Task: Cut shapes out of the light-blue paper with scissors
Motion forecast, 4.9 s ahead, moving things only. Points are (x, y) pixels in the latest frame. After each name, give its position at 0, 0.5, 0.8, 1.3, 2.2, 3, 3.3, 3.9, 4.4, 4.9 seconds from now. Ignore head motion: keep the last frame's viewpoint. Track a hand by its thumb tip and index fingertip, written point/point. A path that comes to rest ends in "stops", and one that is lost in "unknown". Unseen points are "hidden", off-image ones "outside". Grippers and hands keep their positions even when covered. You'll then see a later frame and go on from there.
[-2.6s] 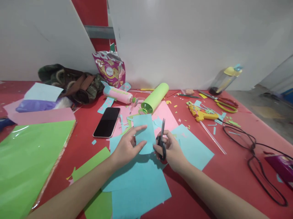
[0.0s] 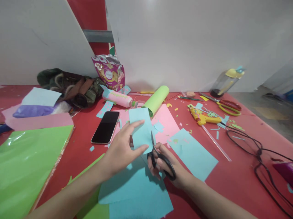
small light-blue paper piece with rounded corners: (141, 130) (140, 131) (142, 131) (142, 132) (143, 133) (143, 133) (143, 134) stops
left hand: (146, 143)/(144, 122) (146, 142)/(143, 121) (146, 144)/(144, 123) (147, 145)/(145, 124) (148, 147)/(146, 124) (147, 146)/(145, 124) (147, 147)/(147, 125) (148, 147)/(146, 125) (146, 147)/(146, 125) (149, 149)/(148, 127)

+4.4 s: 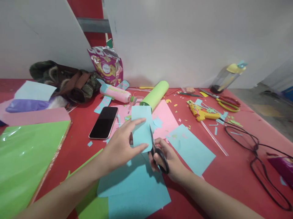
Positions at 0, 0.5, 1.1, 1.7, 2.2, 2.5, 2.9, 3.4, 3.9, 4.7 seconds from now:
small light-blue paper piece with rounded corners: (141, 129) (143, 131) (143, 130) (143, 131) (144, 131) (143, 131) (143, 131) (145, 134) stops
left hand: (145, 142)/(145, 120) (147, 144)/(148, 122) (146, 143)/(147, 122) (146, 145)/(147, 123) (147, 144)/(147, 123) (146, 143)/(147, 123) (147, 144)/(147, 123) (149, 147)/(149, 125) (150, 148)/(150, 126) (151, 149)/(151, 126)
right hand: (155, 153)/(154, 148) (156, 152)/(155, 147) (154, 153)/(153, 147) (155, 152)/(154, 147) (155, 153)/(154, 147) (154, 152)/(154, 146) (155, 152)/(154, 146) (159, 151)/(154, 144) stops

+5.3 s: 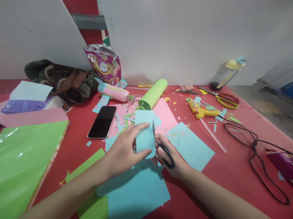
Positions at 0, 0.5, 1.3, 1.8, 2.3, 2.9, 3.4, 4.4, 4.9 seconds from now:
small light-blue paper piece with rounded corners: (145, 134) (146, 135) (145, 134) (145, 134) (147, 135) (147, 136) (148, 137) (149, 139) (150, 140)
left hand: (149, 147)/(149, 125) (150, 147)/(150, 125) (149, 147)/(150, 125) (149, 148)/(150, 125) (151, 149)/(151, 127) (151, 149)/(151, 127) (152, 151)/(153, 128) (153, 152)/(154, 129) (155, 154)/(155, 131)

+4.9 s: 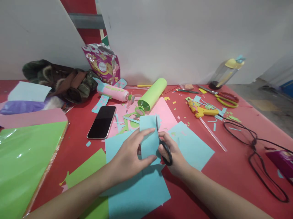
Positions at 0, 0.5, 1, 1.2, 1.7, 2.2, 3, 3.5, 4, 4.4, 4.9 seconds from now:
small light-blue paper piece with rounded corners: (150, 140) (151, 141) (151, 141) (152, 143) (153, 145) (153, 145) (153, 146) (153, 145) (153, 145) (153, 145) (149, 139)
left hand: (155, 153)/(155, 130) (154, 155)/(155, 132) (155, 155)/(156, 132) (156, 157)/(156, 132) (156, 160)/(158, 134) (156, 159)/(158, 134) (156, 161)/(158, 135) (156, 160)/(158, 135) (156, 160)/(158, 135) (156, 159)/(158, 135) (154, 152)/(154, 131)
right hand: (159, 144)/(156, 138) (160, 144)/(156, 138) (160, 144)/(157, 138) (162, 143)/(157, 137) (165, 144)/(157, 137) (162, 144)/(158, 137) (164, 142)/(159, 137) (163, 143)/(159, 137) (163, 144)/(159, 138) (162, 143)/(160, 138) (153, 147)/(160, 135)

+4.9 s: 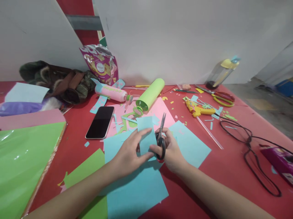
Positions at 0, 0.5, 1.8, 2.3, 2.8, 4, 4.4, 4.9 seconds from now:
black-handled scissors: (161, 139) (161, 138) (162, 136) (151, 145) (157, 138) (189, 136) (188, 136) (185, 131)
small light-blue paper piece with rounded corners: (146, 138) (148, 136) (149, 134) (137, 156) stops
small light-blue paper piece with rounded corners: hidden hidden (130, 124) (120, 123) (128, 128) (121, 132) (120, 132) (122, 131)
rectangular light-blue paper sheet: (190, 144) (190, 144) (190, 144) (190, 144) (190, 144) (190, 144) (184, 148) (179, 145)
left hand: (152, 151)/(151, 130) (143, 136)/(141, 119) (128, 122)/(129, 120) (119, 122)/(118, 109) (124, 128)/(124, 112) (116, 130)/(124, 119) stops
right hand: (150, 145)/(158, 134) (149, 145)/(158, 134) (153, 141)/(160, 132) (145, 155)/(149, 142) (151, 141)/(155, 135) (186, 137)/(190, 129) (185, 138)/(189, 130) (189, 133)/(182, 127)

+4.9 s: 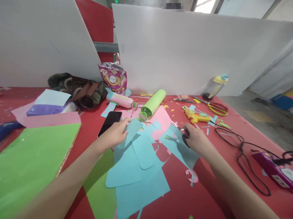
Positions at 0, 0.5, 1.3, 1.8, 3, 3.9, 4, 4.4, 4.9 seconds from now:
black-handled scissors: (184, 134) (183, 122) (174, 125) (173, 126) (175, 127) (179, 127) (179, 127) (173, 128) (173, 129)
small light-blue paper piece with rounded corners: (130, 132) (135, 132) (148, 134) (148, 136) hidden hidden hidden hidden hidden
rectangular light-blue paper sheet: (179, 146) (169, 121) (155, 130) (155, 131) (159, 129) (163, 125) (163, 126) (156, 133) (155, 134)
larger light-blue paper piece with rounded corners: (125, 174) (125, 174) (125, 174) (125, 174) (125, 174) (126, 179) (127, 178) (146, 137) (149, 137)
left hand: (127, 130)/(132, 122) (134, 127)/(133, 126) (145, 130)/(137, 131) (145, 130)/(136, 128) (134, 155)/(133, 144) (129, 174)/(133, 174) (137, 178)/(132, 175) (147, 134)/(143, 135) (148, 134)/(143, 132)
right hand: (187, 136)/(181, 131) (184, 124)/(180, 118) (165, 127)/(172, 123) (164, 128)/(171, 124) (170, 127)/(175, 122) (173, 124)/(181, 121) (173, 124)/(181, 121) (165, 130)/(172, 126) (164, 130)/(171, 126)

